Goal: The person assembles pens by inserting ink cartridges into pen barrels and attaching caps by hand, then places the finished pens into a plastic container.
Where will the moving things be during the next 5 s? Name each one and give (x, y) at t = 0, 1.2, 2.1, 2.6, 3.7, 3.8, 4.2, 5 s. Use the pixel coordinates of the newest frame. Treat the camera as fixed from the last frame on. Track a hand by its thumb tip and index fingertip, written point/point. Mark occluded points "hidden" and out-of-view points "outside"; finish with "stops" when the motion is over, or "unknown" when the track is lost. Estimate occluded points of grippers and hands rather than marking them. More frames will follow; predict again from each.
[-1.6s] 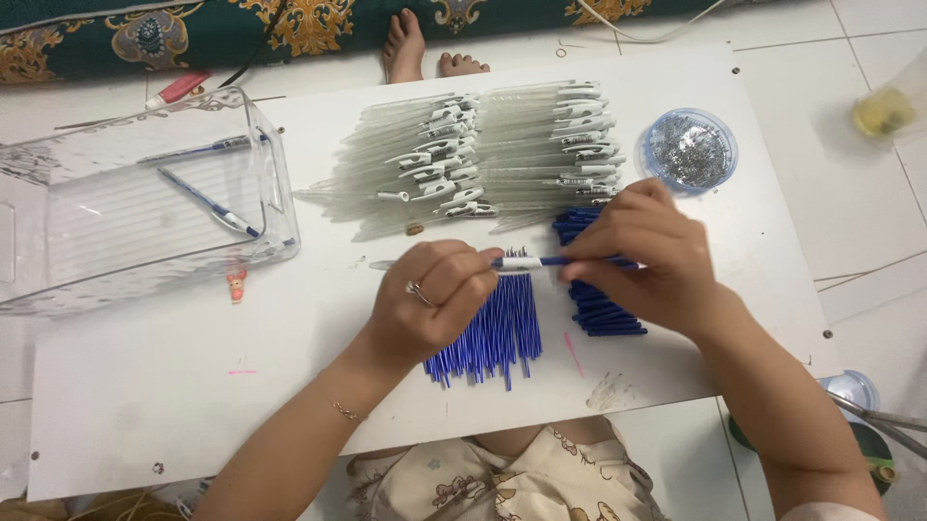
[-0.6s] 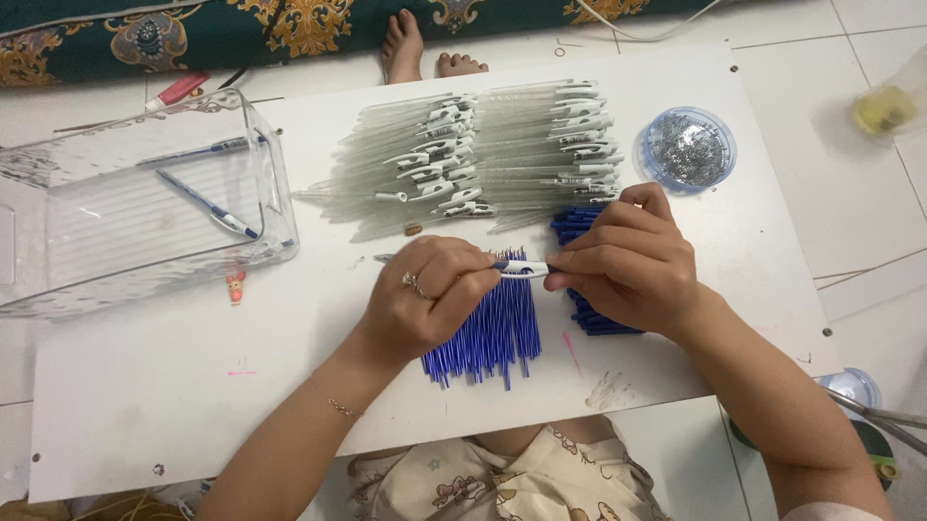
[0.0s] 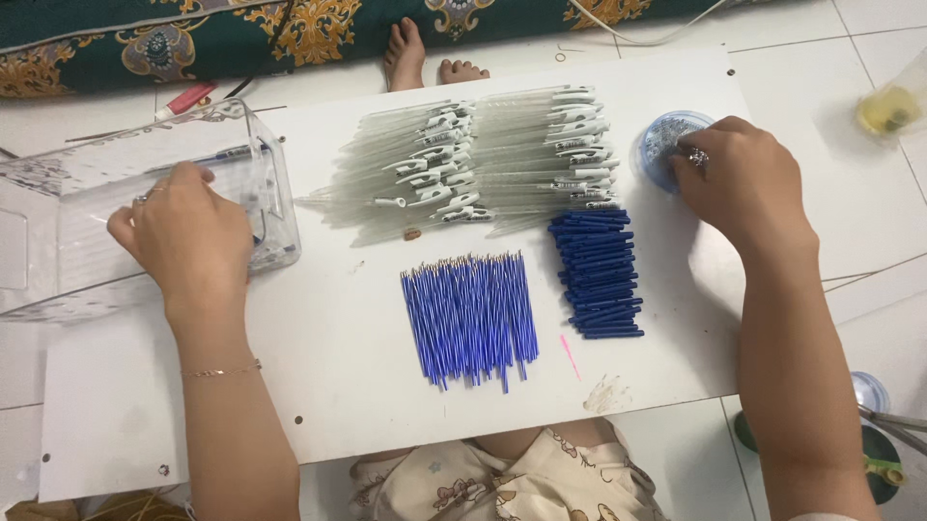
blue ink cartridge: hidden (537, 316) (533, 309) (535, 348) (540, 273) (547, 263) (557, 246) (608, 221)
left hand: (199, 210)/(209, 183) (529, 364)/(533, 337) (541, 339)/(531, 332) (552, 341)/(528, 333) (452, 224)/(460, 223) (430, 215)/(436, 215) (432, 234)/(435, 221) (488, 259)/(489, 251)
right hand: (683, 163)/(682, 157) (541, 241)/(540, 250) (546, 262)/(536, 272) (536, 267)/(539, 272) (548, 261)/(543, 260) (552, 253)/(547, 251) (556, 244)/(551, 241) (553, 243)/(547, 233)

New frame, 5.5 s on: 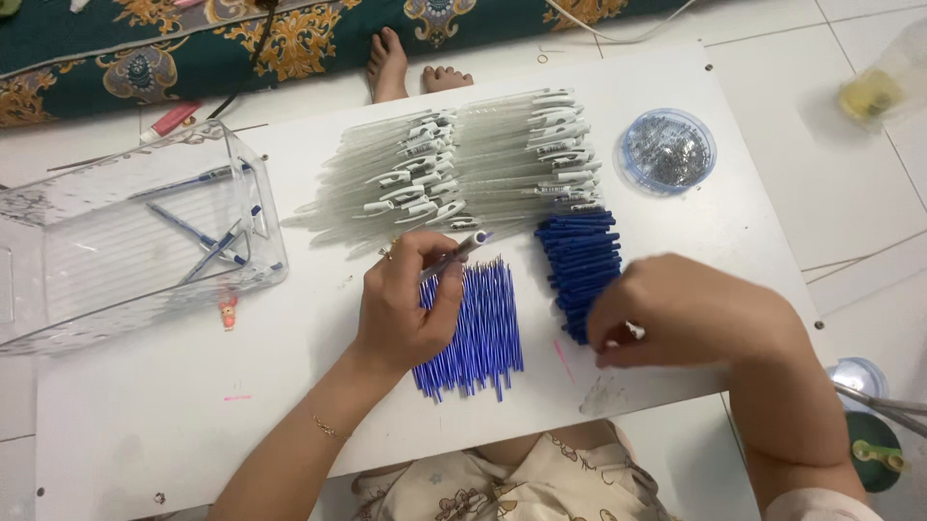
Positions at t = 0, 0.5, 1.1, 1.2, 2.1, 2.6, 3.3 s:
clear pen with white clip: (437, 263) (446, 267) (455, 263) (455, 264) (453, 271) (457, 279) (447, 274)
dark blue pen cap: hidden hidden (554, 284) (556, 264) (531, 264) (531, 273) (541, 259)
left hand: (455, 264)/(450, 250) (462, 268)/(461, 262) (477, 258)/(486, 250) (477, 259)/(486, 252) (476, 260)/(467, 274) (485, 271)/(480, 282) (463, 273)/(466, 272)
right hand: (608, 356)/(611, 362) (611, 342)/(613, 339) (568, 291)/(548, 283) (568, 271)/(544, 258) (550, 253)/(536, 263) (535, 274)/(524, 261) (552, 259)/(549, 254)

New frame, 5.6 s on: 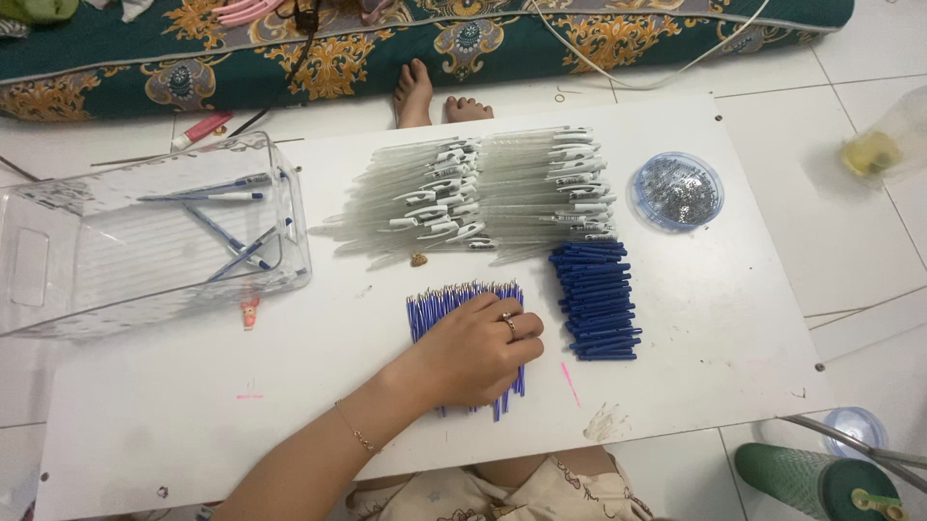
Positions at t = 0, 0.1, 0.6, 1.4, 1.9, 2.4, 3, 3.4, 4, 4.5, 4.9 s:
blue ink cartridge: hidden hidden hidden hidden hidden (500, 288) (483, 277) (521, 279) (581, 247) (555, 313) (556, 314)
left hand: (517, 355)/(526, 355) (517, 355)/(527, 354) (512, 362)/(522, 356) (507, 364)/(526, 363) (509, 360)/(531, 368) (486, 292)/(507, 296) (465, 275)/(475, 287) (500, 278)/(507, 263) (439, 248)/(450, 241) stops

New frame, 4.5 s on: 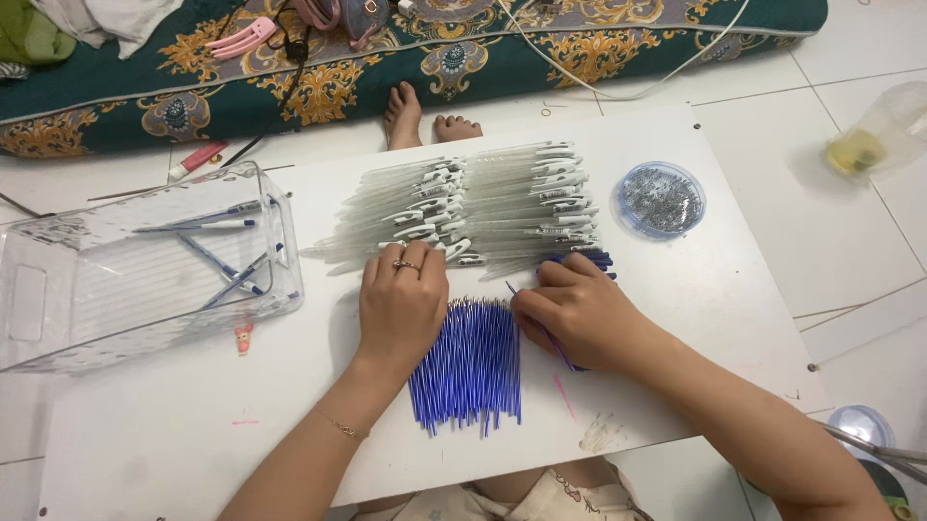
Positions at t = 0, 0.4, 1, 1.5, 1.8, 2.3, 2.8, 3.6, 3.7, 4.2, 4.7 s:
blue ink cartridge: (543, 327) (544, 328) (560, 321) (586, 266) (571, 236) (535, 288) (514, 290) (523, 314) (522, 309) (521, 285) hidden
clear pen with white clip: hidden (391, 272) (465, 294) (464, 300) (424, 261) (438, 292) (443, 296) (453, 305) (453, 292) (459, 306) (455, 287)
left hand: (431, 271)/(436, 267) (430, 270)/(436, 263) (504, 308)/(509, 297) (499, 310)/(504, 303) (444, 284)/(466, 271) (480, 363)/(460, 326) (485, 363)/(463, 323) (490, 342)/(481, 332) (503, 340)/(488, 323) (507, 348)/(492, 337) (490, 316)/(488, 306)
right hand: (524, 312)/(526, 315) (523, 307)/(530, 311) (521, 297)/(534, 299) (586, 245)/(557, 232) (585, 245)/(576, 244) (527, 290)/(518, 300) (502, 300)/(498, 309) (503, 318)/(498, 328) (522, 295)/(512, 303) (540, 277)/(535, 281) (564, 342)/(571, 327)

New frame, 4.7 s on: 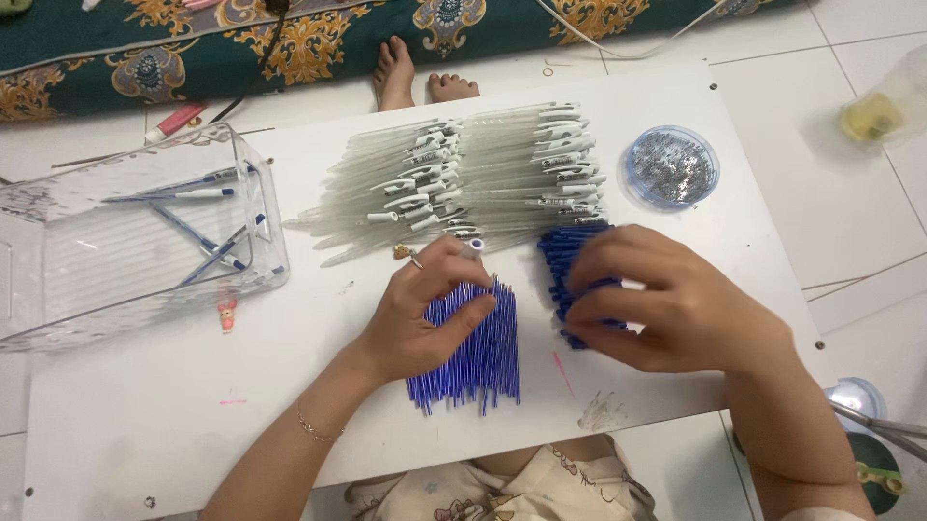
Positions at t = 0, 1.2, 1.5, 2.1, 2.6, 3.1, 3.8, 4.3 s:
clear pen with white clip: (452, 268) (452, 287) (451, 287) (452, 296) (454, 294) (442, 285) (303, 267) (205, 255)
dark blue pen cap: hidden (552, 283) (533, 284) (534, 292) (538, 286) (529, 282) hidden hidden
left hand: (490, 299)/(488, 289) (496, 286)/(496, 271) (502, 289)/(502, 280) (512, 300)/(513, 288) (507, 295)/(505, 282) (488, 283)/(492, 266) (221, 181)/(224, 170) (504, 310)/(483, 292)
right hand: (570, 327)/(578, 312) (555, 282)/(551, 281) (548, 276)/(540, 281) (526, 303)/(516, 267) (535, 282)/(535, 283) (536, 268)/(533, 274) (673, 177)/(661, 175) (690, 142)/(687, 135)

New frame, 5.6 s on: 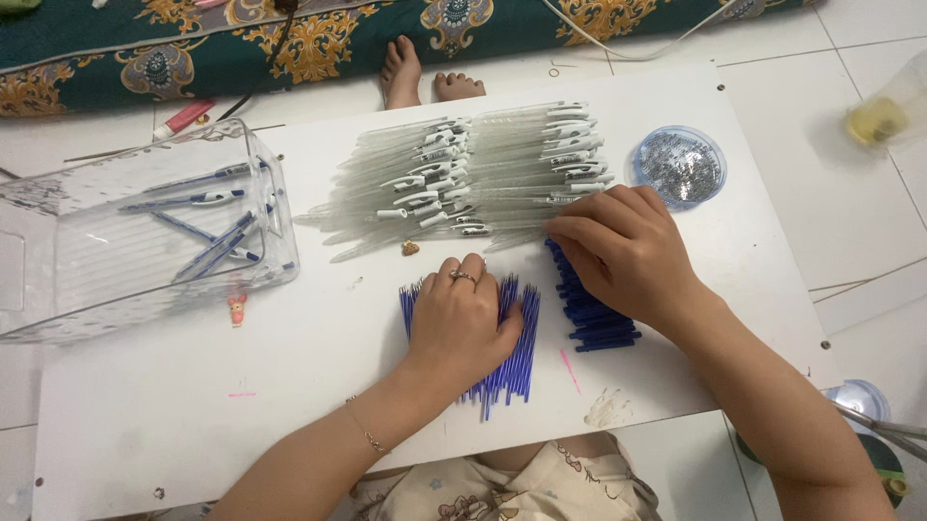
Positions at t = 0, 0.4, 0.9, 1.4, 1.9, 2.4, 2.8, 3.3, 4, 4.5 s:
blue ink cartridge: hidden hidden hidden (472, 357) (540, 288) (606, 219) (620, 215) (593, 253) hidden hidden
clear pen with white clip: hidden hidden hidden hidden hidden (341, 250) (466, 273) (468, 285) (469, 271) (475, 269)
left hand: (514, 304)/(487, 298) (494, 294)/(484, 297) (520, 294)/(506, 310) (524, 298)/(494, 273) (396, 229)/(411, 208) (353, 220)/(364, 210) (483, 269)/(484, 269) (500, 282)/(500, 281) (491, 272)/(488, 266) (494, 273)/(495, 259)
right hand: (557, 224)/(550, 229) (556, 231)/(546, 236) (542, 264)/(524, 270) (527, 292)/(522, 300) (542, 278)/(538, 280) (564, 251)/(555, 240) (569, 244)/(565, 234) (539, 273)/(537, 255) (596, 360)/(595, 358) (579, 370)/(580, 364)

